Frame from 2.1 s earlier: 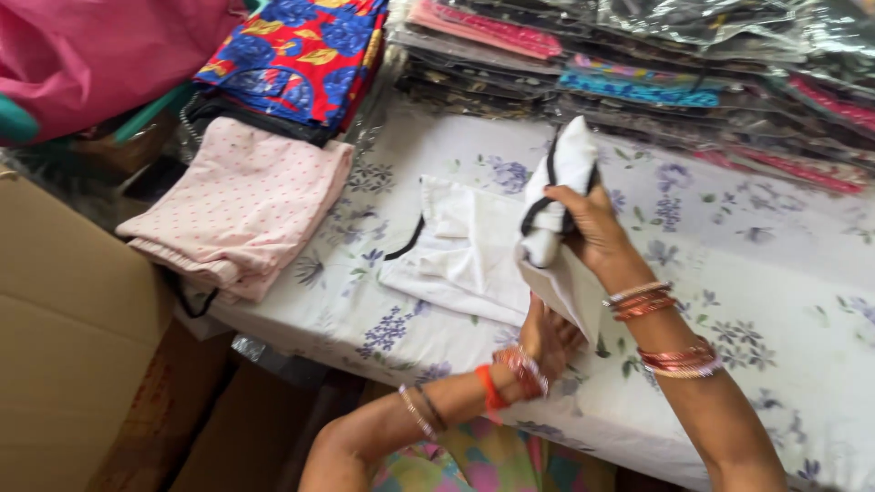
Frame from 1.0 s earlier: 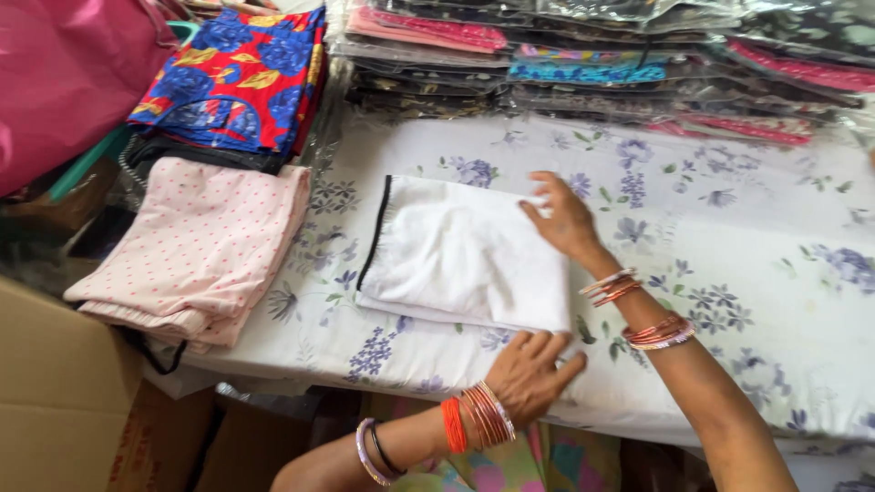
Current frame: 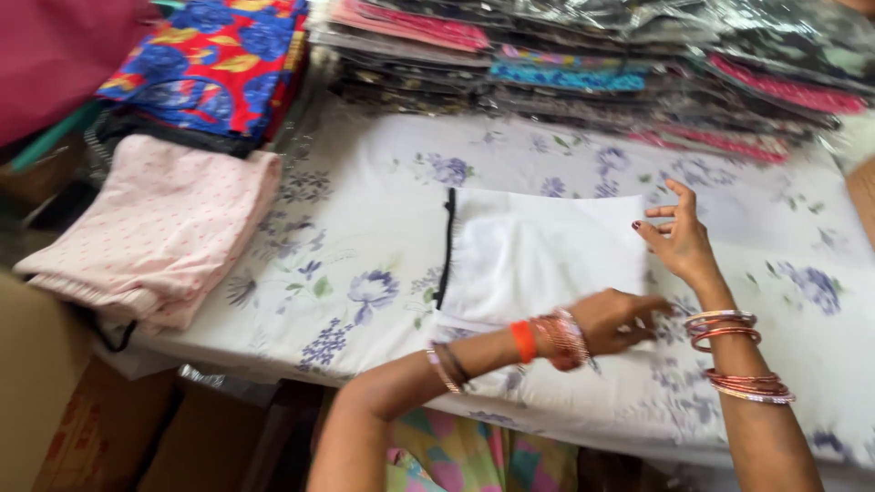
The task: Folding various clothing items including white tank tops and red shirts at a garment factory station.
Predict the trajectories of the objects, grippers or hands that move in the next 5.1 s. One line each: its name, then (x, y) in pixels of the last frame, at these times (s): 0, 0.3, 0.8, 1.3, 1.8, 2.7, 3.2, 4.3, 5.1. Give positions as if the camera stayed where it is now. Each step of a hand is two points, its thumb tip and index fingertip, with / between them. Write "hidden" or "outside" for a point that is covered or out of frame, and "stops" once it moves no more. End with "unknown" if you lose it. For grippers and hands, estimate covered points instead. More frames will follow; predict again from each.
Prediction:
white tank top with black trim: (544, 262) (572, 276) (581, 275) (584, 280) (569, 275) (561, 281) (568, 286) (593, 206) (574, 260)
left hand: (652, 337)/(672, 313) (525, 344)/(539, 314) (504, 312)/(508, 310) (492, 332)/(493, 323) (592, 292)/(593, 245) (582, 267)/(572, 225) (506, 213)/(497, 194) (479, 219)/(502, 216) (474, 297)/(468, 280)
right hand: (638, 226)/(669, 183) (675, 349)/(674, 330) (664, 360)/(677, 324) (684, 371)/(700, 315) (601, 293)/(613, 244) (575, 262)/(581, 225) (635, 240)/(668, 216) (694, 270)/(692, 256) (650, 347)/(658, 328)

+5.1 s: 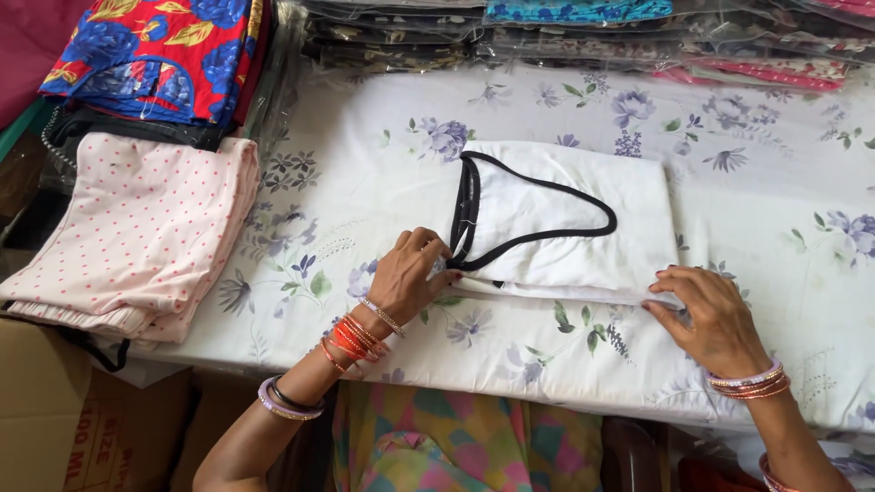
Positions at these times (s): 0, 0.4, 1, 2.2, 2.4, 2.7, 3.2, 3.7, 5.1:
left hand: (455, 275)/(446, 258) (458, 295)/(447, 283) (462, 298)/(442, 269) (456, 268)/(446, 246) (450, 259)/(444, 244) (450, 255)/(440, 238) (459, 272)/(457, 228) (451, 259)/(454, 241) (551, 320)/(577, 269)
right hand: (650, 309)/(659, 288) (681, 313)/(678, 303) (606, 313)/(606, 300) (478, 138)/(491, 134) (487, 148)/(495, 134) (488, 262)/(506, 245) (489, 212)/(509, 213) (494, 207)/(515, 207) (601, 239)/(608, 190)

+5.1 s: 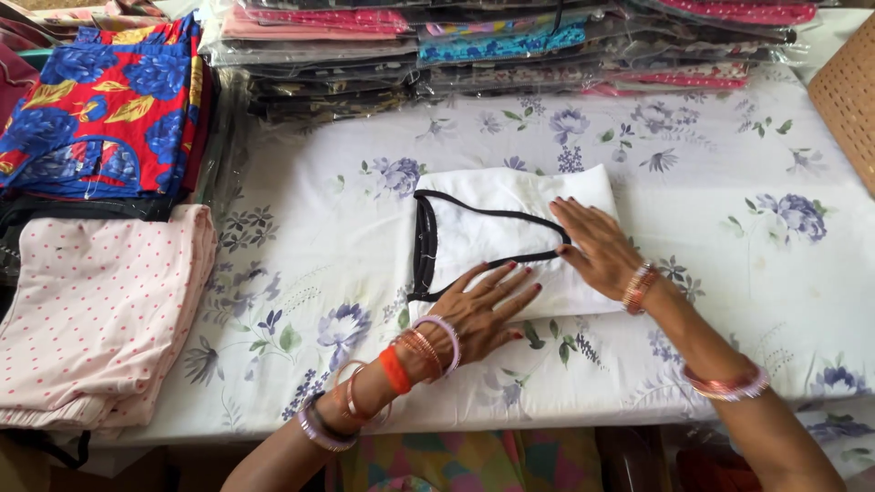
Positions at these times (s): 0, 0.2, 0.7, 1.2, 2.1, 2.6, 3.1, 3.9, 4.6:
left hand: (522, 336)/(537, 283) (489, 320)/(489, 269) (531, 314)/(549, 266) (543, 334)/(560, 275) (512, 197)/(510, 161) (439, 185)/(436, 160) (434, 184)/(430, 160) (516, 251)/(506, 199) (469, 269)/(481, 206)
right hand: (557, 250)/(555, 203) (559, 217)/(571, 181) (507, 177)/(508, 161) (474, 168)/(480, 166) (548, 193)/(548, 158) (575, 180)/(590, 152) (540, 215)/(556, 174) (535, 257)/(556, 202) (594, 282)/(615, 224)

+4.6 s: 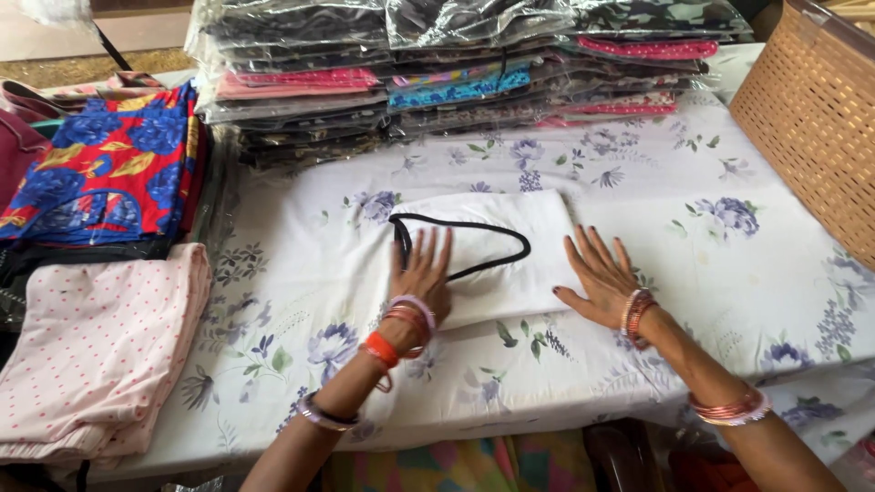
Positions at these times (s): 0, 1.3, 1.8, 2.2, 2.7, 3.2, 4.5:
white tank top with black trim: (485, 260) (484, 259) (483, 257) (491, 265) (491, 262) (487, 253) (513, 243)
left hand: (440, 288)/(446, 229) (493, 252)/(487, 215) (451, 300)/(456, 263) (487, 268)/(479, 219) (440, 209)/(429, 187) (400, 198)/(400, 187) (503, 260)/(514, 244)
right hand: (558, 292)/(571, 237) (505, 259)/(520, 215) (564, 290)/(571, 248) (557, 260)/(562, 215) (551, 200)/(565, 172) (558, 211)/(575, 193) (596, 227)/(592, 189)

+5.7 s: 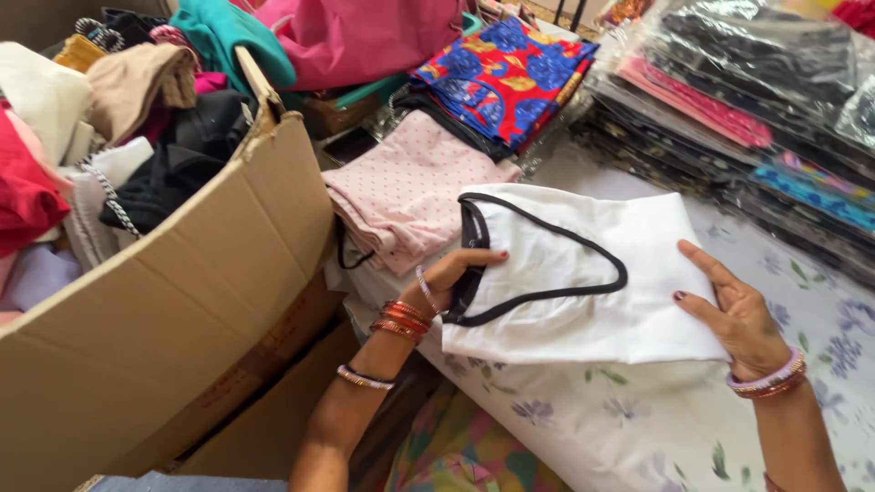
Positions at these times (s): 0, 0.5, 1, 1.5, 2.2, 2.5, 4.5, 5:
white tank top with black trim: (581, 277) (489, 225) (461, 175) (407, 207) (424, 201) (427, 192) (406, 186) (406, 186)
red printed T-shirt: (22, 184) (22, 184) (22, 184) (22, 184) (22, 184) (22, 184) outside hidden
left hand: (498, 251)/(513, 257) (409, 206)/(418, 203) (395, 99)/(394, 65) (351, 122)/(352, 118) (441, 148)/(417, 109) (429, 138)/(420, 117) outside unknown
right hand: (676, 301)/(679, 249) (564, 222)/(566, 175) (523, 224)/(518, 187) (448, 252)/(445, 223) (444, 260)/(453, 209) (441, 259)/(443, 211) (518, 320)/(507, 303) (515, 321)/(506, 305)

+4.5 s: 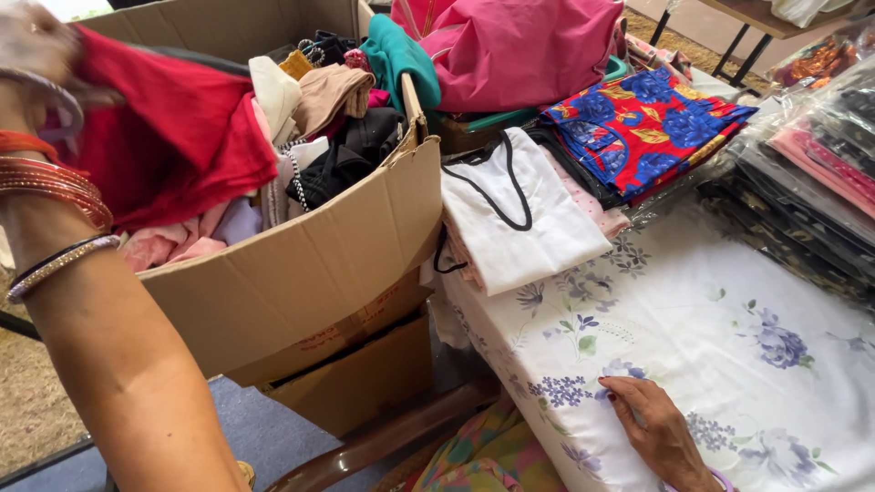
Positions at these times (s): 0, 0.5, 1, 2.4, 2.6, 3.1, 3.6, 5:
red printed T-shirt: (164, 137) hidden hidden outside outside outside outside outside
right hand: (612, 402)/(604, 380) (610, 403)/(603, 383) (594, 404)/(596, 371) outside outside outside outside outside

